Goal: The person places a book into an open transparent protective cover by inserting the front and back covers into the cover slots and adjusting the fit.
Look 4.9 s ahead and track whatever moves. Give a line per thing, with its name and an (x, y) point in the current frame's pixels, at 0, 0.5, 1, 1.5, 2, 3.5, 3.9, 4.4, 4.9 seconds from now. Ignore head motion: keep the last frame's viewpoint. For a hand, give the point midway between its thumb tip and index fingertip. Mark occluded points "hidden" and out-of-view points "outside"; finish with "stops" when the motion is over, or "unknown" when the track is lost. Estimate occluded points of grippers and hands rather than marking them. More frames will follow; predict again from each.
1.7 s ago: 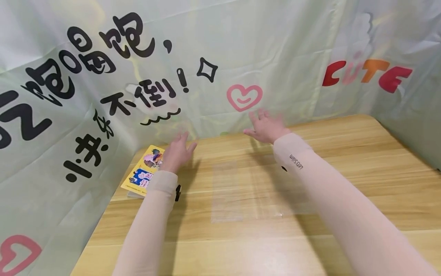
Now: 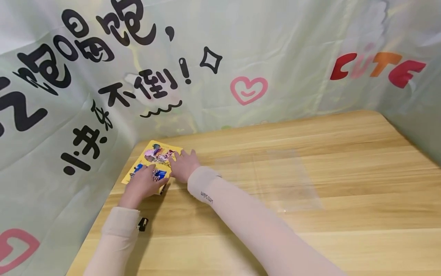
yellow paperback book: (154, 164) (156, 167) (157, 167) (161, 167) (160, 170) (166, 177) (167, 177) (161, 185) (162, 185)
left hand: (164, 173) (169, 181) (166, 184) (161, 188) (161, 188) (153, 186) (158, 186) (158, 183) (143, 184)
right hand: (172, 168) (168, 177) (168, 181) (168, 189) (185, 172) (161, 207) (157, 215) (170, 190) (177, 183)

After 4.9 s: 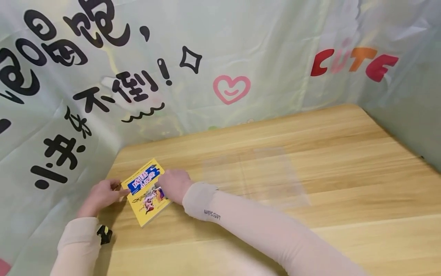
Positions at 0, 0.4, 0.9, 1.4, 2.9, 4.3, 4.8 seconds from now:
yellow paperback book: (147, 192) (147, 192) (146, 192) (145, 195) (143, 187) (143, 170) (159, 169)
left hand: (127, 193) (129, 192) (131, 190) (131, 189) (118, 170) (111, 154) (129, 149)
right hand: (163, 189) (166, 191) (165, 196) (163, 200) (162, 196) (182, 182) (195, 182)

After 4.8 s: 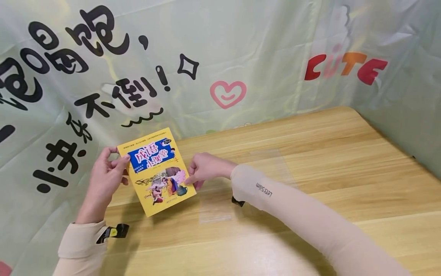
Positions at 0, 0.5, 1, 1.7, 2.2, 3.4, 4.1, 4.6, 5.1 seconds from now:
yellow paperback book: (157, 172) (176, 165) (194, 163) (218, 163) (239, 163) (272, 169) (272, 175) (273, 179) (273, 181)
left hand: (128, 153) (149, 145) (167, 143) (191, 143) (212, 143) (245, 150) (247, 159) (247, 163) (247, 165)
right hand: (193, 184) (211, 179) (226, 177) (249, 179) (270, 179) (304, 186) (305, 191) (303, 194) (304, 195)

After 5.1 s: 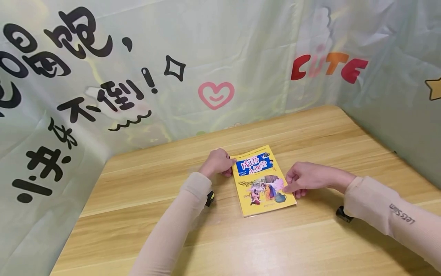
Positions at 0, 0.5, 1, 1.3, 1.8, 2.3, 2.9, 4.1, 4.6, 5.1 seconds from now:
yellow paperback book: (263, 180) (262, 181) (262, 181) (262, 177) (262, 173) (263, 170) (261, 168) (261, 168) (260, 170) (260, 173)
left hand: (237, 165) (238, 167) (237, 167) (237, 164) (237, 161) (237, 162) (226, 171) (219, 177) (221, 179) (223, 179)
right hand: (293, 193) (293, 193) (293, 193) (292, 188) (291, 181) (283, 167) (282, 167) (279, 161) (266, 154) (245, 147)

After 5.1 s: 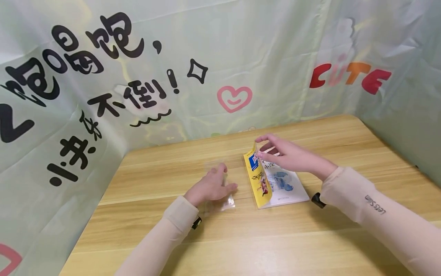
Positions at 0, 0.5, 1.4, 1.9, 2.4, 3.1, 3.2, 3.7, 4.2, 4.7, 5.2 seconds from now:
yellow paperback book: (274, 177) (271, 178) (268, 179) (267, 179) (267, 179) (266, 179) (266, 180) (262, 179) stops
right hand: (261, 150) (249, 155) (246, 170) (248, 175) (247, 176) (244, 179) (243, 179) (238, 179) (236, 177) (236, 174) (243, 168)

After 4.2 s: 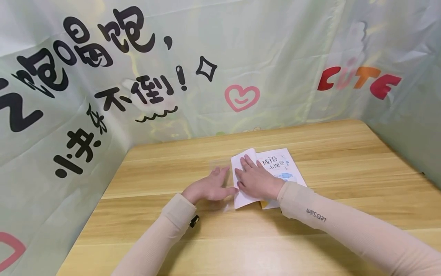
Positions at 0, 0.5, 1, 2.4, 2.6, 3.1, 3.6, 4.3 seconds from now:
yellow paperback book: (266, 179) (266, 179) (265, 179) (261, 180) (260, 180) (254, 181) stops
right hand: (241, 176) (241, 173) (248, 168) (252, 177) (251, 178) (244, 182) (243, 184) (243, 186)

